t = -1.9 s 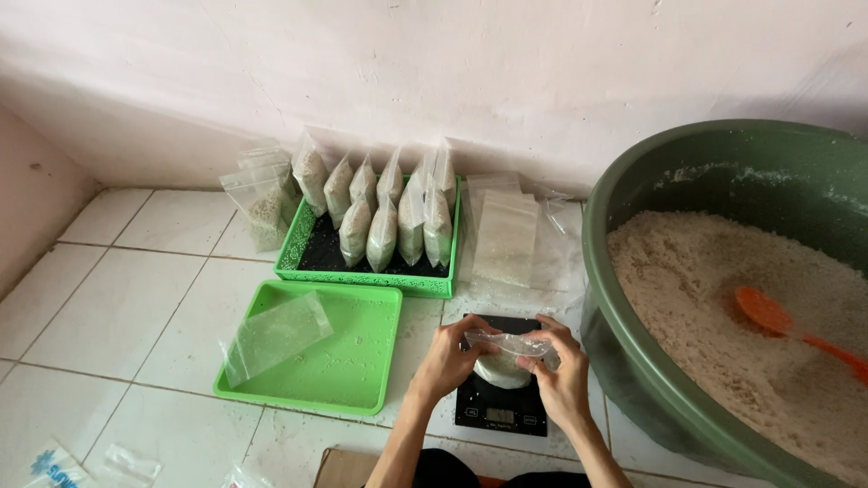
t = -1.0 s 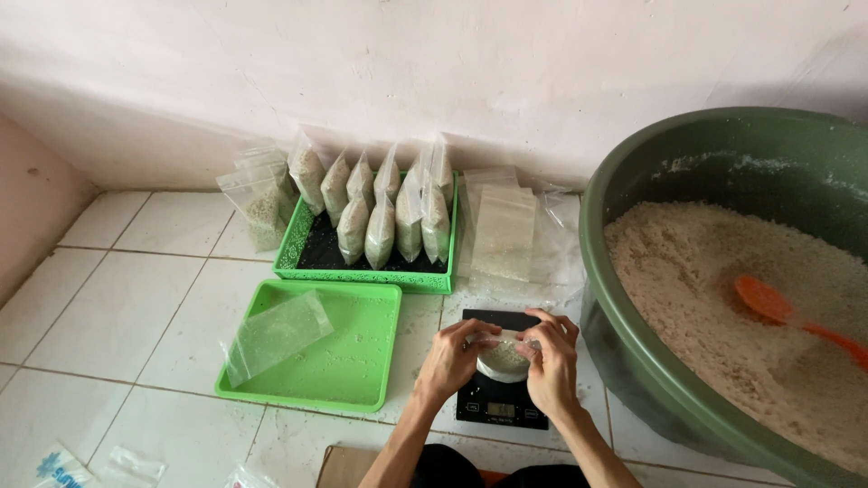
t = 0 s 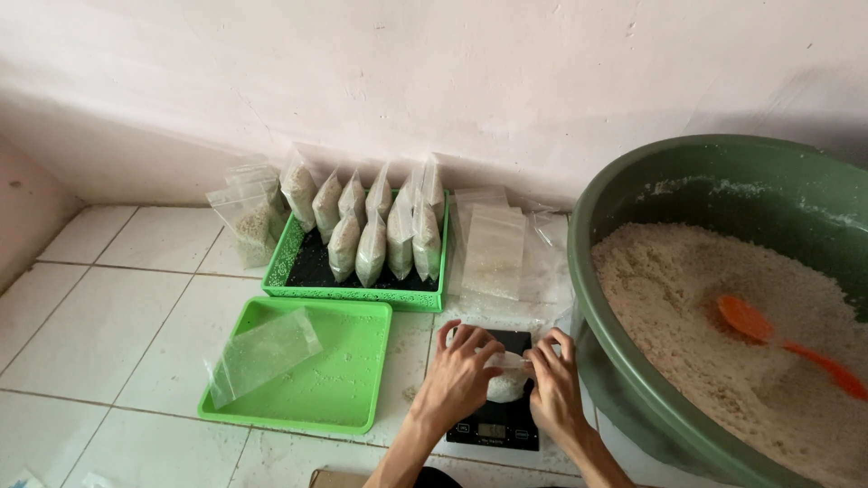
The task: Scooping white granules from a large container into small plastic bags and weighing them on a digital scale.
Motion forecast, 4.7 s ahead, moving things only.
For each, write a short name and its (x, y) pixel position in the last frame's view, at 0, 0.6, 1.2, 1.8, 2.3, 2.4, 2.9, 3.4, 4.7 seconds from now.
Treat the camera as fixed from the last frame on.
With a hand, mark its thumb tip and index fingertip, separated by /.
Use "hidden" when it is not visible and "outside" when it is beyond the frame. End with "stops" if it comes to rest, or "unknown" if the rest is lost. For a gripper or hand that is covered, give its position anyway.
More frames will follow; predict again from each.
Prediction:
left hand: (497, 369)/(500, 352) (496, 368)/(497, 362) (512, 370)/(506, 362) (481, 366)/(475, 351) (468, 359)/(467, 355) (472, 363)/(470, 352) (476, 366)/(480, 358) (486, 366)/(490, 362) (484, 366)/(486, 363)
right hand: (542, 375)/(523, 359) (534, 378)/(523, 374) (523, 373)/(517, 366) (546, 376)/(529, 358) (536, 371)/(523, 360) (545, 376)/(526, 360) (526, 376)/(517, 370) (527, 380)/(513, 368) (528, 379)/(532, 377)

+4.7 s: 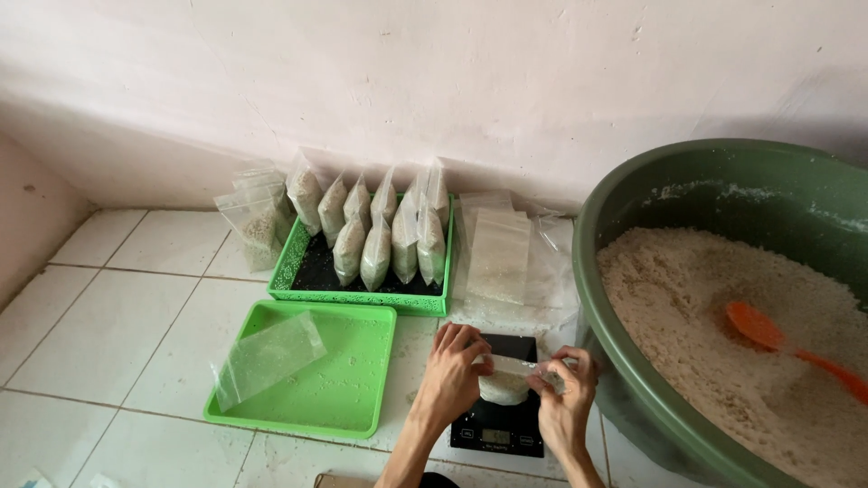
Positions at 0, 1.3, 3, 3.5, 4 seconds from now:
clear zip bag of white granules: (505, 381) (499, 388) (309, 234) (313, 237) (322, 239)
left hand: (487, 367)/(489, 364) (495, 415)/(498, 371) (326, 249)/(291, 250) (323, 266)/(297, 251) (402, 228)/(389, 205)
right hand: (531, 382)/(535, 379) (522, 430)/(540, 403) unknown

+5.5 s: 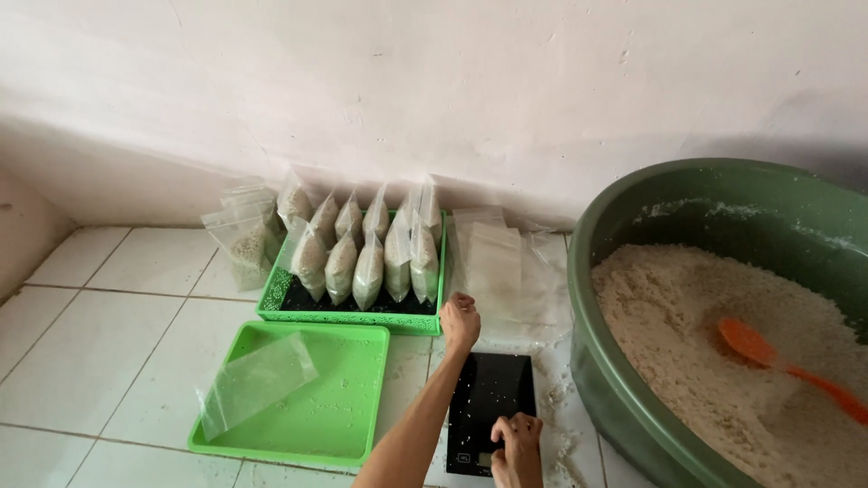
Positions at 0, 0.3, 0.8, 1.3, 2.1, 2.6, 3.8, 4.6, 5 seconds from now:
clear zip bag: (492, 271) (485, 266) (500, 368) (483, 411) (511, 344) (747, 297) (726, 274) stops
orange plastic scoop: (769, 357) (769, 357) (769, 357) (769, 357) (769, 357) (769, 357) (819, 314) (820, 311) outside
left hand: (466, 311)/(468, 303) (450, 317)/(453, 302) (471, 461)/(468, 420) outside/(443, 345) (566, 400)/(582, 327) (832, 354)/(866, 257) (811, 301)/(799, 222) (808, 301)/(788, 223) (784, 312)/(760, 226)
right hand: (509, 459)/(497, 445) (512, 454)/(499, 435) (518, 401)/(513, 372) (500, 421)/(469, 390) (604, 372)/(603, 311) (867, 302)/(865, 275) (850, 329)/(847, 343) outside outside

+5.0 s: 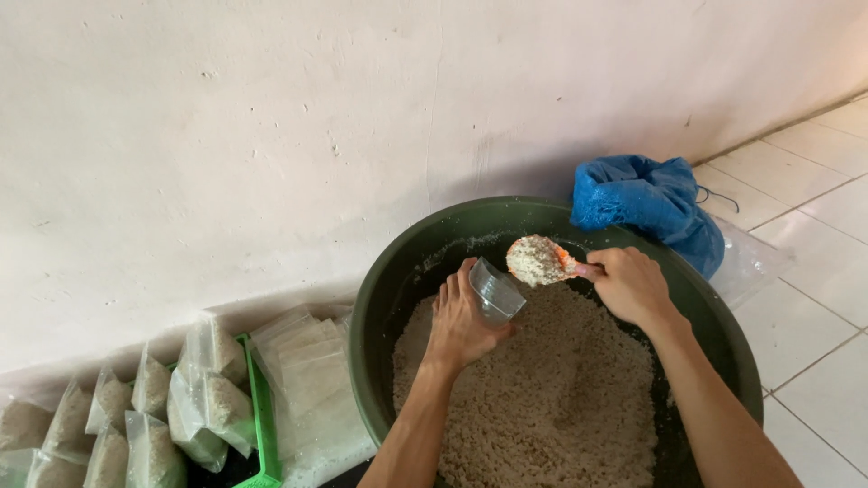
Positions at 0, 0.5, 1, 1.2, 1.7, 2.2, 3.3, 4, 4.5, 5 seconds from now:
clear zip bag: (495, 293) (493, 284) (475, 272) (471, 270) (461, 266) (481, 276) (483, 273) (479, 276) (498, 286) (503, 287)
orange plastic scoop: (562, 266) (526, 265) (552, 268) (517, 320) (516, 351) (552, 268) (540, 336) (535, 359) (562, 273) (549, 254)
left hand: (517, 329)/(476, 260) (515, 316)/(463, 249) (501, 295)/(446, 239) (493, 299)/(446, 239) (484, 291)/(435, 236) (516, 310)/(454, 242) (501, 308)/(459, 243) (497, 306)/(453, 236) (510, 318)/(474, 247) (519, 320)/(476, 254)
right hand: (581, 273)/(590, 265) (547, 273)/(564, 279) (557, 275)/(575, 283) (540, 325)/(547, 325) (541, 338)/(553, 345) (581, 279)/(590, 297) (556, 326)/(571, 327) (557, 347)/(579, 346) (590, 277)/(598, 294) (567, 264)/(586, 281)

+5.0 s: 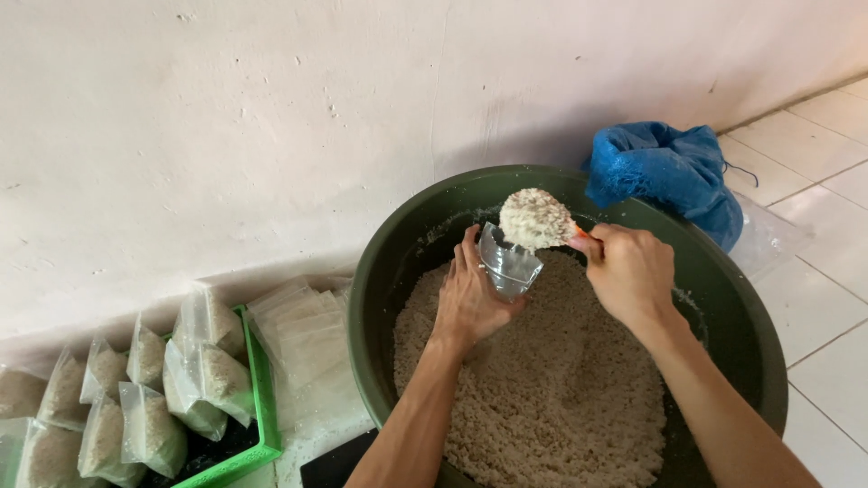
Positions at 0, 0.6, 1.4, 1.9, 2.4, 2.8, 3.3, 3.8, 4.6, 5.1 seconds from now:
clear zip bag: (509, 263) (505, 261) (481, 247) (483, 249) (498, 264) (507, 267) (510, 258) (496, 254) (485, 258) (498, 267)
orange plastic scoop: (560, 229) (572, 231) (526, 346) (537, 320) (565, 248) (561, 233) (556, 217) (541, 304) (536, 305) (571, 232)
left hand: (524, 298)/(480, 228) (516, 293)/(481, 237) (493, 275)/(453, 221) (499, 280)/(458, 225) (510, 298)/(480, 240) (519, 297)/(488, 242) (518, 292)/(482, 240) (503, 278)/(470, 233) (497, 293)/(459, 240) (510, 306)/(465, 240)
right hand: (579, 239)/(598, 259) (584, 246)/(607, 254) (534, 338)/(548, 344) (565, 312)/(571, 316) (581, 262)/(585, 275) (581, 246)/(587, 259) (585, 233)/(596, 246) (563, 300)/(566, 304) (569, 301)/(585, 301) (597, 241)/(603, 247)

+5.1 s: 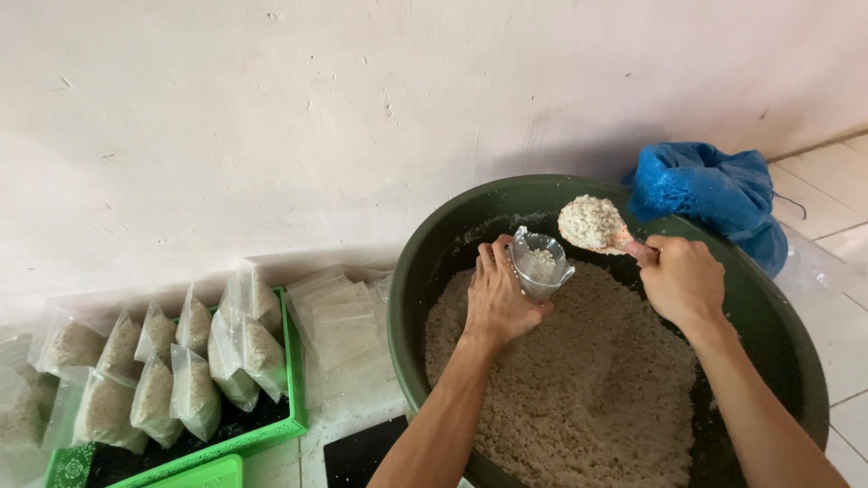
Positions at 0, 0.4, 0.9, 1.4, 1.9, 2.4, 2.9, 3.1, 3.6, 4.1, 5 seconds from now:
clear zip bag: (538, 266) (540, 269) (533, 266) (531, 263) (538, 267) (538, 265) (535, 266) (545, 257) (591, 233) (575, 244) (580, 243)
orange plastic scoop: (614, 237) (576, 238) (596, 293) (571, 344) (615, 240) (600, 246) (583, 356) stops
left hand: (547, 304)/(508, 237) (546, 301)/(514, 245) (539, 296)/(511, 251) (538, 290)/(508, 249) (537, 294)/(508, 249) (540, 296)/(511, 254) (555, 289)/(515, 236) (568, 290)/(512, 229) (542, 330)/(524, 267) (563, 313)/(547, 242) (579, 297)/(557, 254)
right hand: (640, 249)/(644, 256) (607, 254)/(625, 268) (613, 296)/(624, 298) (600, 329)/(607, 337) (636, 252)/(649, 275) (605, 269)/(628, 279) (517, 340)/(521, 276) (539, 311)/(537, 277) (553, 267)/(577, 241) (531, 285)/(574, 217) (576, 289)/(577, 243)

